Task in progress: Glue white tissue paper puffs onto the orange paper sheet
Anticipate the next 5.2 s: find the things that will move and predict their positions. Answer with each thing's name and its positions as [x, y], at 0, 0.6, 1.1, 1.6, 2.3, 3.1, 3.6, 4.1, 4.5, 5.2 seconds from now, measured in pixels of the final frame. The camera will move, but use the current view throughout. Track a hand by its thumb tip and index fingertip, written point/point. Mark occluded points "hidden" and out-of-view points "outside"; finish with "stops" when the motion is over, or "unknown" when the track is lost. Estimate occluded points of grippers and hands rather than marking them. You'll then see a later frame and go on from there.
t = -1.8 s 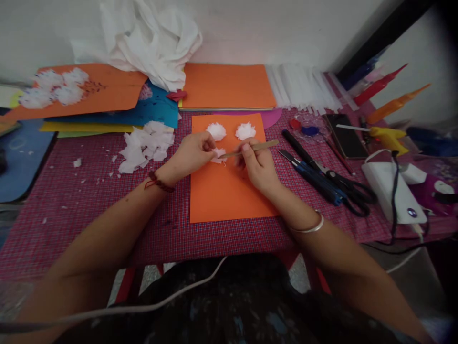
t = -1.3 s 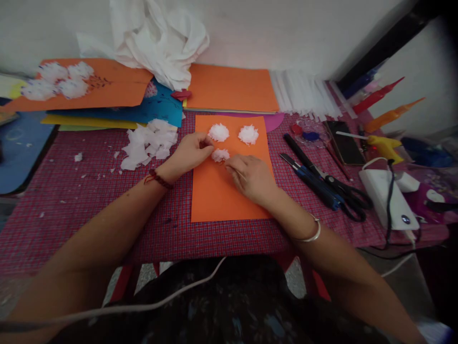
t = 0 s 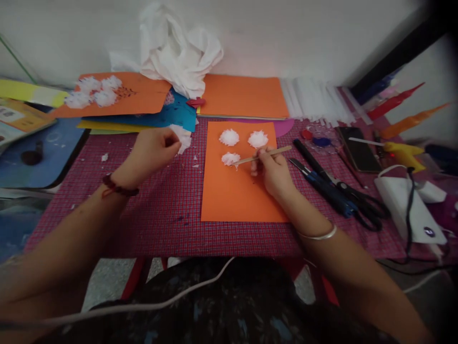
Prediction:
flat wooden stick: [262, 156] [263, 153] [260, 156] [263, 153] [279, 152] [236, 183] [271, 157] [263, 157] [264, 156] [266, 154]
small white tissue square: hidden [217, 165] [219, 166] [227, 162] [228, 161] hidden hidden hidden hidden hidden
left hand: [181, 146]/[180, 151] [220, 165]/[216, 166] [223, 166]/[221, 166] [228, 162]/[227, 162] [227, 160]/[228, 160] [224, 150]/[223, 156] [225, 149]/[224, 155] [175, 152]/[179, 149] [176, 149]/[177, 150] [185, 144]/[189, 140]
right hand: [259, 146]/[258, 158] [256, 145]/[255, 154] [255, 148]/[254, 159] [260, 143]/[257, 154] [276, 140]/[269, 153] [234, 180]/[231, 183] [269, 150]/[261, 162] [262, 146]/[257, 158] [264, 145]/[258, 157] [267, 143]/[260, 155]

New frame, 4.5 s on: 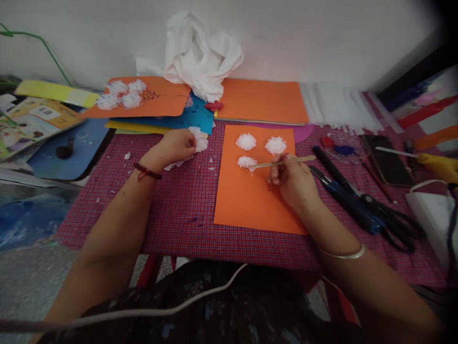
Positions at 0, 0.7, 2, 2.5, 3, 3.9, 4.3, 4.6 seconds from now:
flat wooden stick: [283, 162] [285, 161] [284, 160] [296, 160] [276, 168] [284, 163] [284, 162] [288, 162]
small white tissue square: hidden [202, 142] [239, 168] [248, 166] hidden hidden hidden hidden
left hand: [192, 150]/[192, 151] [200, 146]/[204, 142] [237, 166]/[237, 167] [243, 166]/[243, 167] [239, 158]/[240, 157] [225, 179]/[228, 181] [196, 142]/[192, 143] [215, 133]/[213, 136]
right hand: [283, 151]/[275, 163] [287, 149]/[278, 161] [284, 148]/[276, 162] [299, 143]/[285, 162] [269, 164]/[262, 174] [285, 151]/[279, 163] stops

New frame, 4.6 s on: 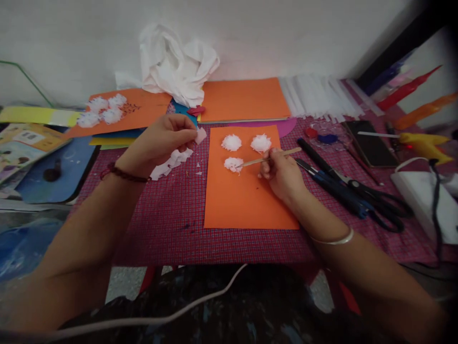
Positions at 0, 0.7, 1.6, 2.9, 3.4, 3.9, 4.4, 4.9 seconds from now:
flat wooden stick: [270, 158] [257, 162] [266, 160] stops
small white tissue square: [200, 136] [221, 169] [227, 169] hidden hidden hidden hidden hidden
small white tissue square: hidden hidden hidden hidden hidden [187, 141] [225, 165] [223, 179]
left hand: [195, 138]/[193, 142] [213, 168]/[220, 164] [224, 166]/[224, 169] [225, 161]/[226, 164] [190, 155]/[186, 156] [188, 141]/[187, 146] [226, 164]/[221, 170] [226, 180]/[219, 181]
right hand: [268, 145]/[265, 158] [251, 156]/[250, 165] [258, 154]/[256, 163] [269, 147]/[261, 159] [264, 148]/[255, 160] [264, 147]/[255, 160] [271, 141]/[260, 159] [265, 144]/[257, 161]

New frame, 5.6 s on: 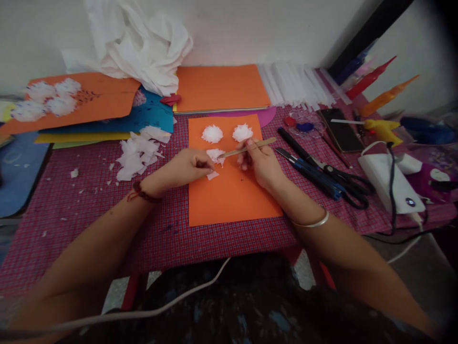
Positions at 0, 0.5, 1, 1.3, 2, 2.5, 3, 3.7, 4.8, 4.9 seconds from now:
flat wooden stick: [247, 148] [247, 152] [244, 158] [235, 177] [252, 152] [252, 150] [248, 154] [243, 160] [239, 164] [235, 168]
small white tissue square: [213, 175] [218, 166] hidden hidden hidden hidden hidden hidden hidden hidden
small white tissue square: hidden [177, 161] [177, 161] [177, 161] [177, 161] [180, 156] [196, 145] [206, 164] hidden hidden
left hand: [212, 172]/[212, 174] [219, 163]/[212, 164] [209, 152]/[204, 156] [210, 152]/[204, 155] [165, 146]/[166, 145] [179, 156]/[177, 161] [189, 141]/[190, 145] [207, 165]/[204, 170] [204, 153]/[200, 152] [205, 154]/[202, 153]
right hand: [246, 133]/[240, 150] [249, 134]/[242, 154] [235, 155]/[232, 165] [225, 173]/[226, 180] [250, 136]/[246, 154] [250, 139]/[245, 154] [245, 145]/[240, 158] [235, 157]/[234, 166] [228, 164]/[227, 171] [226, 168]/[226, 174]

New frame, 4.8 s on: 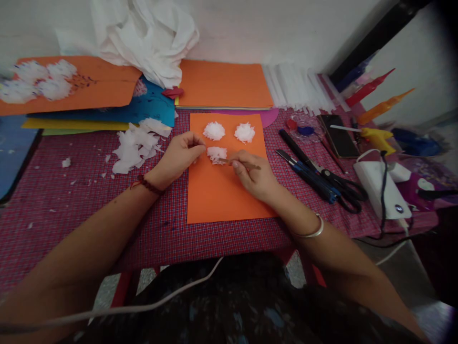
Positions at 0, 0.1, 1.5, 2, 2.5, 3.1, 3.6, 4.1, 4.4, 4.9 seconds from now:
flat wooden stick: [241, 163] [237, 167] [249, 151] [245, 156] [249, 151] [243, 159] [228, 175] [254, 150] stops
small white tissue square: hidden hidden [159, 121] [195, 153] [206, 167] [213, 161] hidden hidden hidden hidden
left hand: [205, 150]/[202, 149] [206, 151]/[203, 150] [160, 119]/[158, 127] [196, 153]/[190, 153] [203, 164]/[206, 167] [210, 157]/[210, 158] [208, 149]/[208, 153] [203, 150]/[206, 151] [150, 133]/[160, 130] [152, 132]/[157, 133]
right hand: [231, 162]/[228, 169] [228, 166]/[227, 173] [251, 137]/[247, 150] [241, 146]/[241, 159] [246, 138]/[243, 152] [239, 152]/[237, 163] [224, 176]/[222, 181] [253, 136]/[250, 149] [249, 139]/[247, 151] [250, 137]/[247, 150]

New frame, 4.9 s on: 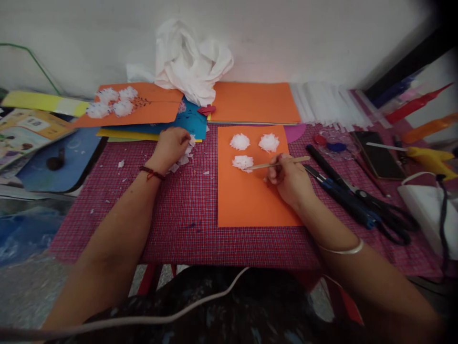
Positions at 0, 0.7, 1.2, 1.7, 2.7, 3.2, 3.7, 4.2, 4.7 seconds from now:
flat wooden stick: [278, 163] [277, 163] [280, 163] [276, 162] [252, 187] [277, 165] [273, 166] stops
small white tissue square: hidden hidden [226, 157] [236, 178] hidden hidden hidden hidden hidden
left hand: [186, 142]/[190, 143] [188, 142]/[189, 145] [227, 157]/[223, 155] [237, 175]/[235, 178] [233, 161]/[234, 161] [228, 157]/[229, 159] [187, 143]/[188, 141] [190, 146]/[193, 141] [195, 139]/[194, 141]
right hand: [278, 151]/[273, 164] [279, 151]/[272, 164] [280, 149]/[274, 164] [275, 150]/[270, 163] [250, 188]/[248, 193] [279, 151]/[268, 165] [273, 154]/[266, 167] stops

